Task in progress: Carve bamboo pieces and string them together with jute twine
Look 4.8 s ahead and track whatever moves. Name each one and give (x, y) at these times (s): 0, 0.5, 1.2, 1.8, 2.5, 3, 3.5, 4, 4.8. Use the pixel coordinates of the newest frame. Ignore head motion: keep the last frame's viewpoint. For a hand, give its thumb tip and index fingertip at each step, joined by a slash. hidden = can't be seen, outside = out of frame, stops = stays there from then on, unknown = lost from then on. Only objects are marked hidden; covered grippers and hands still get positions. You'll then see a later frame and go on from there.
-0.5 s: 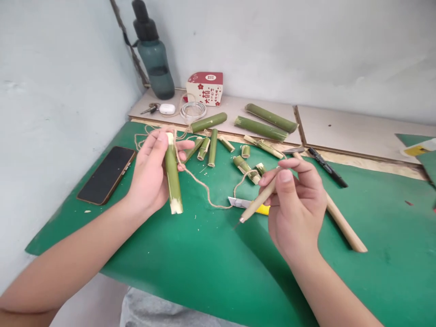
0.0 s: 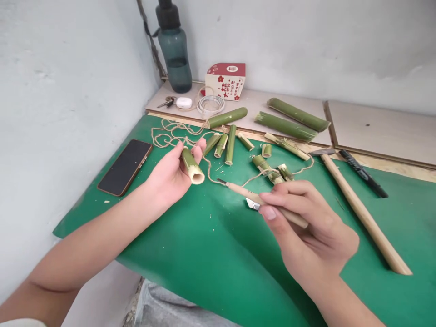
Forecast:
green bamboo tube with notched end: (191, 165) (191, 164) (190, 163) (195, 163) (203, 170) (196, 164) (178, 155) (184, 159) (196, 168)
wooden-handled carving knife: (262, 203) (243, 207) (247, 207) (249, 204) (247, 206) (250, 207) (243, 199) (235, 203) (233, 203)
jute twine: (211, 178) (223, 183) (229, 183) (236, 177) (239, 178) (236, 178) (219, 167) (222, 168) (229, 170)
left hand: (182, 143)/(196, 140) (182, 143)/(195, 139) (179, 141)/(191, 136) (170, 134)/(178, 126) (178, 136)/(185, 141) (172, 127)/(173, 130) (171, 139)/(177, 130) (172, 141)/(180, 135) (173, 140)/(178, 142)
right hand: (263, 204)/(261, 198) (265, 240)/(254, 227) (252, 225)/(243, 203) (246, 213)/(251, 192) (239, 204)/(232, 190) (243, 205)/(235, 194) (251, 210)/(242, 196) (246, 220)/(236, 200) (234, 210)/(224, 190)

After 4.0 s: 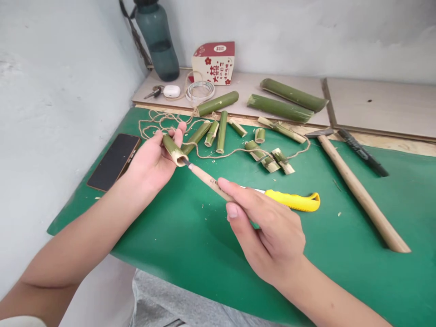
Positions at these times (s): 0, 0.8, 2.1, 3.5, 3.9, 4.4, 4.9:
green bamboo tube with notched end: (174, 150) (184, 158) (174, 149) (171, 146) (174, 147) (192, 159) (178, 149)
wooden-handled carving knife: (218, 188) (219, 189) (221, 184) (221, 181) (224, 181) (225, 184) (226, 181)
left hand: (159, 131)/(168, 124) (157, 129)/(161, 130) (161, 132)/(167, 126) (157, 126)/(165, 121) (158, 126)/(162, 123) (167, 129)/(170, 129) (151, 117)/(152, 118)
right hand: (232, 206)/(215, 184) (222, 197)/(209, 176) (234, 199)/(221, 182) (242, 199)/(227, 180) (242, 199)/(225, 181) (230, 193)/(218, 179) (238, 186)/(224, 180)

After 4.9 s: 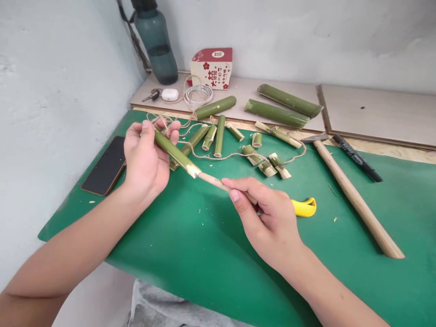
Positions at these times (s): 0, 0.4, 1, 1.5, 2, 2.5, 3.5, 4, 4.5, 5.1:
green bamboo tube with notched end: (175, 153) (176, 152) (177, 153) (183, 156) (200, 163) (201, 162) (190, 155) (177, 151) stops
wooden-handled carving knife: (223, 186) (227, 187) (223, 188) (228, 186) (246, 192) (253, 188) (243, 182) (237, 182) (240, 177) (235, 183)
left hand: (149, 121)/(150, 122) (158, 128)/(161, 125) (163, 131)/(172, 129) (164, 131)/(176, 131) (178, 130)/(182, 144) (177, 127)/(181, 143) (168, 122)/(169, 134) (155, 119)/(157, 125) stops
right hand: (235, 192)/(221, 186) (240, 197)/(227, 185) (238, 208)/(226, 190) (236, 198)/(224, 184) (236, 189)/(227, 182) (242, 186)/(231, 181) (249, 184)/(236, 181) (252, 184)/(239, 183) (261, 184)/(248, 177) (250, 188)/(237, 183)

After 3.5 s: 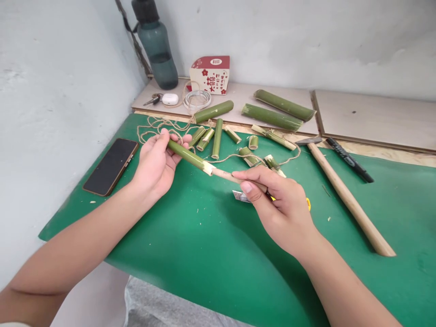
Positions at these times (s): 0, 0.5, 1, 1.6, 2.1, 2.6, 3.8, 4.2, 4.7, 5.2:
green bamboo tube with notched end: (189, 156) (176, 153) (174, 149) (176, 152) (174, 150) (175, 149) (188, 170) (175, 184) (174, 198) (208, 192)
wooden-handled carving knife: (238, 181) (231, 181) (232, 175) (227, 181) (233, 174) (233, 176) (234, 164) (285, 141) (270, 144) (270, 144)
jute twine: (221, 160) (217, 161) (217, 160) (216, 160) (217, 160) (218, 160) (208, 166) (207, 163) (204, 176) (236, 182)
left hand: (168, 125)/(169, 136) (155, 122)/(157, 128) (153, 125)/(158, 126) (153, 122)/(158, 128) (152, 121)/(158, 128) (151, 121)/(157, 126) (177, 126)/(175, 136) (183, 133)/(182, 139) (191, 132)/(202, 152) (226, 195)/(222, 193)
right hand: (244, 183)/(232, 180) (247, 183)/(235, 182) (254, 183)/(242, 175) (245, 186)/(232, 182) (253, 181)/(241, 176) (252, 187)/(239, 180) (245, 179)/(232, 171) (287, 155)/(277, 149) (270, 159)/(269, 145) (259, 175)/(244, 171)

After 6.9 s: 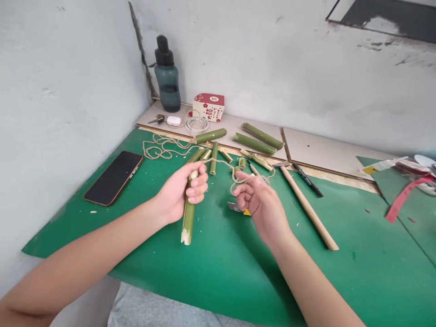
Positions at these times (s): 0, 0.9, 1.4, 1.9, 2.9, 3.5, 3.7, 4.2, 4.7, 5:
green bamboo tube with notched end: (189, 207) (143, 156) (149, 163) (161, 172) (178, 173) (186, 176) (188, 175) (190, 176) (184, 170) (184, 169)
wooden-handled carving knife: (253, 169) (253, 169) (253, 169) (259, 177) (233, 200) (229, 201) (225, 197) (225, 197) (227, 197) (236, 188)
jute twine: (230, 167) (218, 181) stops
left hand: (203, 165)/(200, 173) (140, 140)/(125, 140) (141, 140)/(136, 143) (160, 152)/(152, 149) (170, 157)/(170, 152) (175, 155)/(177, 155) (174, 153)/(177, 154) (173, 150)/(177, 153) (167, 147)/(173, 150) (166, 146)/(170, 148)
right hand: (253, 175)/(236, 175) (246, 187)/(244, 178) (254, 189)/(254, 179) (263, 183)/(260, 180) (244, 212)/(240, 201) (239, 209)/(229, 208) (237, 208)/(227, 206) (238, 209)/(226, 201) (240, 207)/(228, 202) (246, 196)/(236, 192)

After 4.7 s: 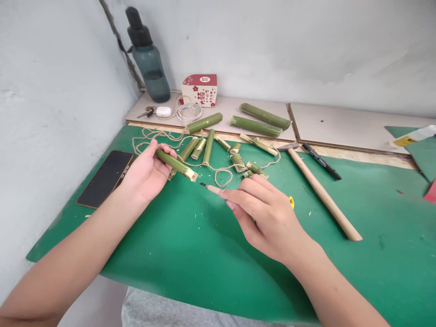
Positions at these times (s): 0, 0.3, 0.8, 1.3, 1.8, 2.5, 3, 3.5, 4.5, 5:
green bamboo tube with notched end: (176, 164) (176, 163) (192, 172) (193, 176) (194, 177) (187, 169) (198, 173) (215, 170) (212, 184) (213, 194)
wooden-handled carving knife: (219, 191) (231, 180) (225, 180) (219, 176) stops
jute twine: (218, 172) (217, 173) (218, 170) (222, 171) (223, 170) (220, 189) (219, 167) (218, 183) (204, 169) (208, 169)
left hand: (154, 141)/(159, 143) (153, 139)/(156, 141) (170, 150)/(172, 153) (169, 148)/(171, 153) (170, 147)/(172, 154) (160, 145)/(165, 149) (179, 149)/(180, 157) (199, 171)/(193, 163) (217, 185)/(218, 195) (220, 193)/(221, 200)
right hand: (236, 201)/(221, 197) (243, 188)/(231, 184) (232, 183)/(227, 179) (218, 191)/(217, 195) (221, 193)/(219, 200) (240, 183)/(233, 172) (220, 186)/(216, 180) (232, 176)/(228, 179) (227, 187)/(222, 198) (234, 182)/(226, 188)

